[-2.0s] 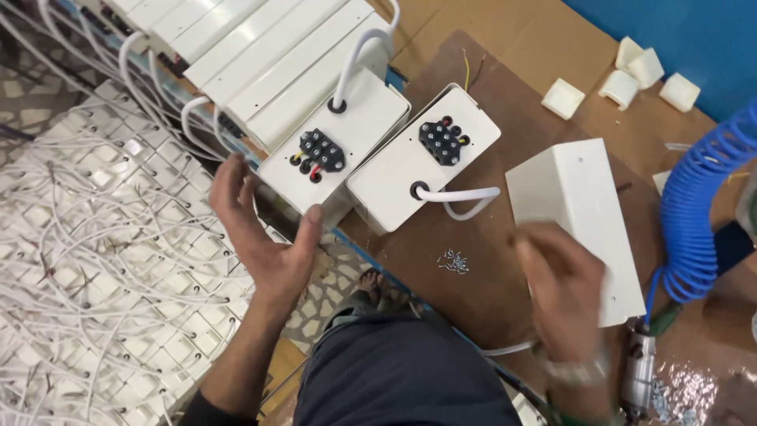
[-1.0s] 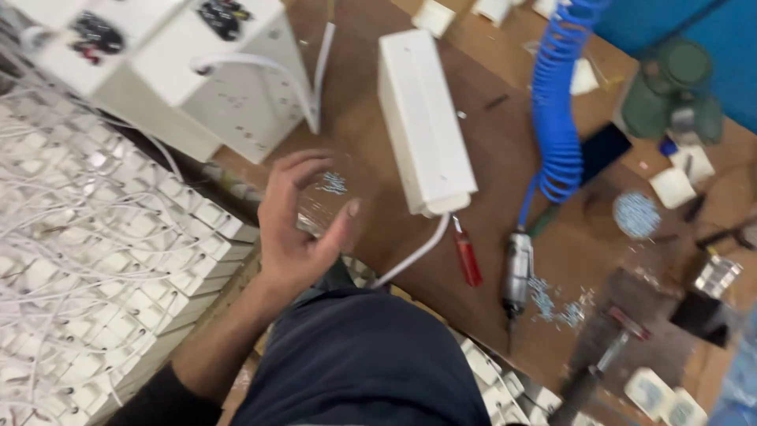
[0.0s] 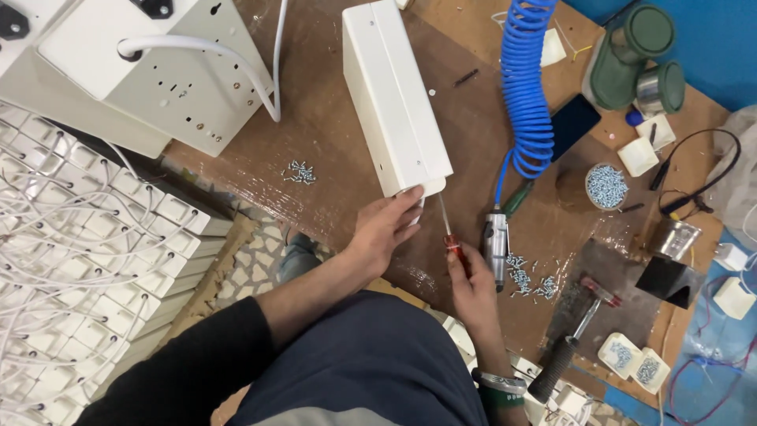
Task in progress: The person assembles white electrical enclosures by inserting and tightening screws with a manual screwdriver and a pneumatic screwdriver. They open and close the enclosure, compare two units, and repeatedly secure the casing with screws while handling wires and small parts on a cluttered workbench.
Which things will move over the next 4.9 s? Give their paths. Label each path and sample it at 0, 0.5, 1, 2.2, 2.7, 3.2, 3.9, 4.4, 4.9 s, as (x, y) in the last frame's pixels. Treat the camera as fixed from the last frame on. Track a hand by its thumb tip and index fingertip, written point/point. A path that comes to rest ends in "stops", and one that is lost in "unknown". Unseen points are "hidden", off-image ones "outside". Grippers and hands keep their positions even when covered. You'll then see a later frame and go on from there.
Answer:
red-handled screwdriver: (450, 239) (459, 252) (449, 286) (432, 280) (430, 281) (429, 281) (430, 283) (437, 284) (440, 283)
left hand: (414, 194)/(413, 204) (414, 196)/(413, 204) (405, 198)/(409, 204) (403, 219)/(412, 219) (407, 218)/(409, 221) (404, 218)/(411, 218) (410, 221)/(414, 220) (420, 202)/(412, 215) (423, 208)/(422, 208)
right hand: (451, 256)/(452, 243) (462, 281)/(458, 267) (459, 314)/(459, 300) (448, 283)/(421, 295) (432, 307)/(436, 293) (423, 263)/(416, 266) (428, 256)/(413, 264) (436, 276)/(432, 294) (441, 277)/(430, 290)

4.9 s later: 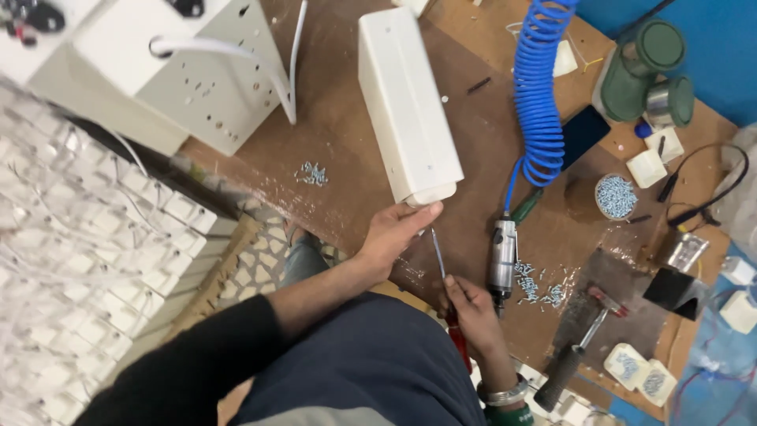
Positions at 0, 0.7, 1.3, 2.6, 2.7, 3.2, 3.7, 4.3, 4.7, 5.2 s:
red-handled screwdriver: (446, 284) (450, 301) (430, 280) (440, 286) (440, 286) (441, 288) (438, 289) (438, 293) (433, 288) (432, 294)
left hand: (430, 208)/(428, 209) (425, 214)/(421, 221) (410, 224)/(418, 220) (416, 215)/(418, 217) (417, 215)/(417, 217) (420, 216)/(417, 218) (421, 216)/(417, 219) (425, 226)/(420, 231) (420, 222)/(415, 227) (423, 215)/(421, 215)
right hand: (447, 278)/(436, 291) (450, 282)/(439, 295) (427, 266)/(417, 262) (442, 305)/(431, 300) (443, 304)/(430, 300) (455, 299)/(430, 307) (446, 296)/(430, 305) (447, 297)/(426, 309) (433, 307)/(427, 307) (443, 298)/(424, 312)

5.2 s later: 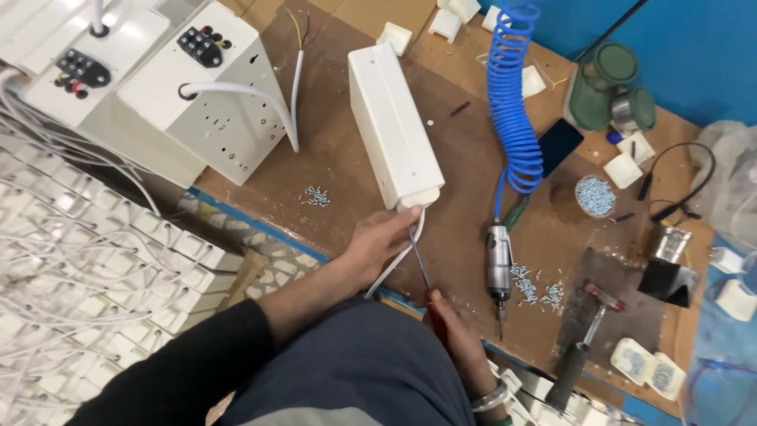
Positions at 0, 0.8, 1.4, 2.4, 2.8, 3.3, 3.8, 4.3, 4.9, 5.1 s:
left hand: (415, 211)/(414, 213) (415, 224)/(416, 226) (417, 228)/(423, 233) (416, 221)/(424, 229) (420, 221)/(426, 231) (417, 222)/(424, 229) (409, 222)/(414, 204) (410, 230)/(418, 209) stops
right hand: (440, 291)/(423, 307) (433, 293)/(426, 297) (439, 300)/(434, 300) (442, 300)/(441, 289) (438, 298)/(446, 285) (442, 296)/(442, 291) (447, 296)/(439, 283) (433, 296)/(444, 282) (442, 303)/(441, 296) (458, 306)/(437, 297)

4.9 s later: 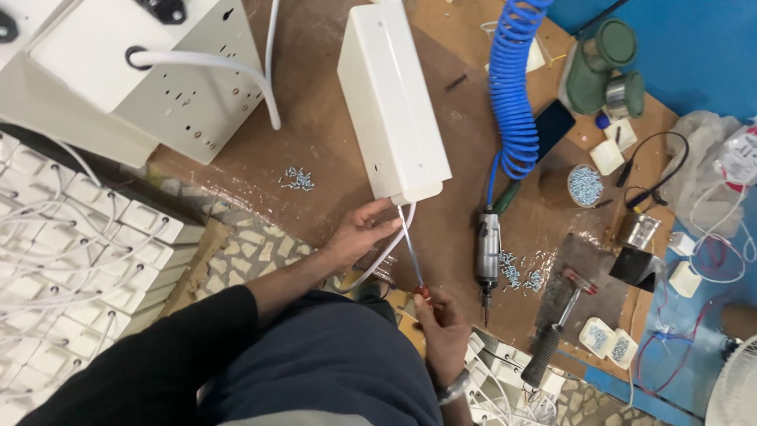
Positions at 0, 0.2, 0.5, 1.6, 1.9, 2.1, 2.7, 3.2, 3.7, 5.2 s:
left hand: (398, 224)/(403, 201) (399, 223)/(403, 200) (400, 220)/(406, 199) (400, 216)/(406, 199) (403, 217)/(410, 200) (401, 218)/(408, 201) (402, 220)/(408, 201) (403, 219)/(410, 201) (402, 219)/(408, 201) (387, 204)/(397, 193)
right hand: (431, 300)/(428, 291) (446, 302)/(424, 292) (426, 298)/(434, 284) (417, 301)/(426, 284) (422, 300)/(424, 283) (437, 301)/(422, 287) (439, 297)/(424, 296) (446, 306)/(434, 296) (439, 299)/(415, 292) (437, 293)/(435, 279)

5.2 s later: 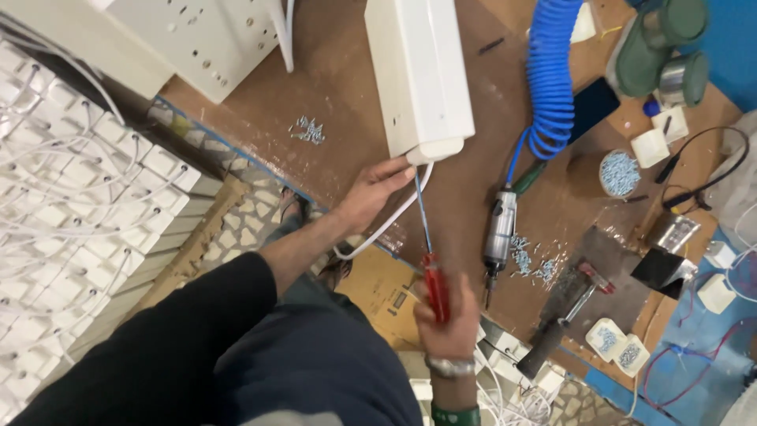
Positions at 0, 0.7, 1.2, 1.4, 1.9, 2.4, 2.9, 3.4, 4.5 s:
red-handled screwdriver: (429, 251) (431, 254) (430, 253) (424, 252) (428, 259) (434, 273) (479, 293) (533, 386) (481, 288)
left hand: (409, 175)/(421, 164) (412, 175)/(423, 163) (410, 176)/(420, 162) (409, 174)/(420, 161) (408, 176)/(418, 164) (400, 175)/(406, 176) (426, 241)/(428, 236) (557, 319)/(557, 311) (286, 180)/(282, 171)
right hand: (449, 274)/(448, 260) (442, 278)/(435, 263) (428, 272)/(429, 254) (430, 270)/(439, 252) (421, 282)/(433, 268) (428, 292)/(433, 279) (458, 303)/(459, 295) (519, 373)/(506, 381) (479, 316)/(488, 292)

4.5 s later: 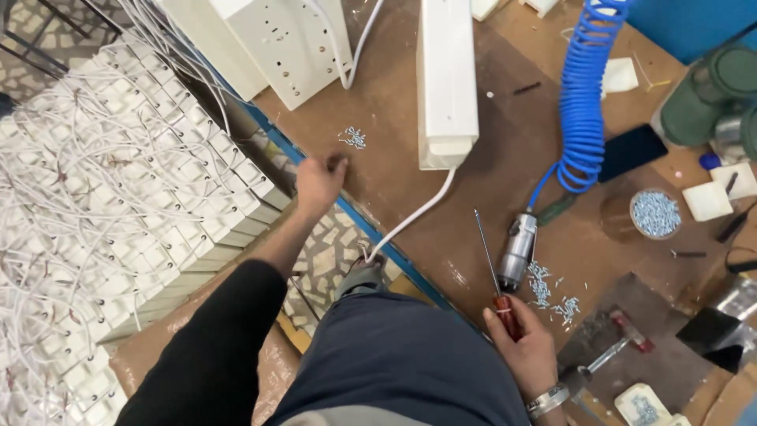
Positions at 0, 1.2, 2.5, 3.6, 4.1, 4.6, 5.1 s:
red-handled screwdriver: (498, 291) (437, 284) (433, 278) (436, 270) (443, 265) (439, 267) (435, 270)
left hand: (348, 162)/(347, 156) (355, 143)/(355, 139) (430, 187)/(435, 194) (432, 193)/(445, 187) (438, 195)/(450, 193) stops
right hand: (490, 315)/(506, 299) (418, 295)/(438, 291) (419, 292)/(435, 285) (427, 281)/(437, 276) (439, 276)/(438, 274) (443, 271)/(429, 277) (437, 274)/(432, 277)

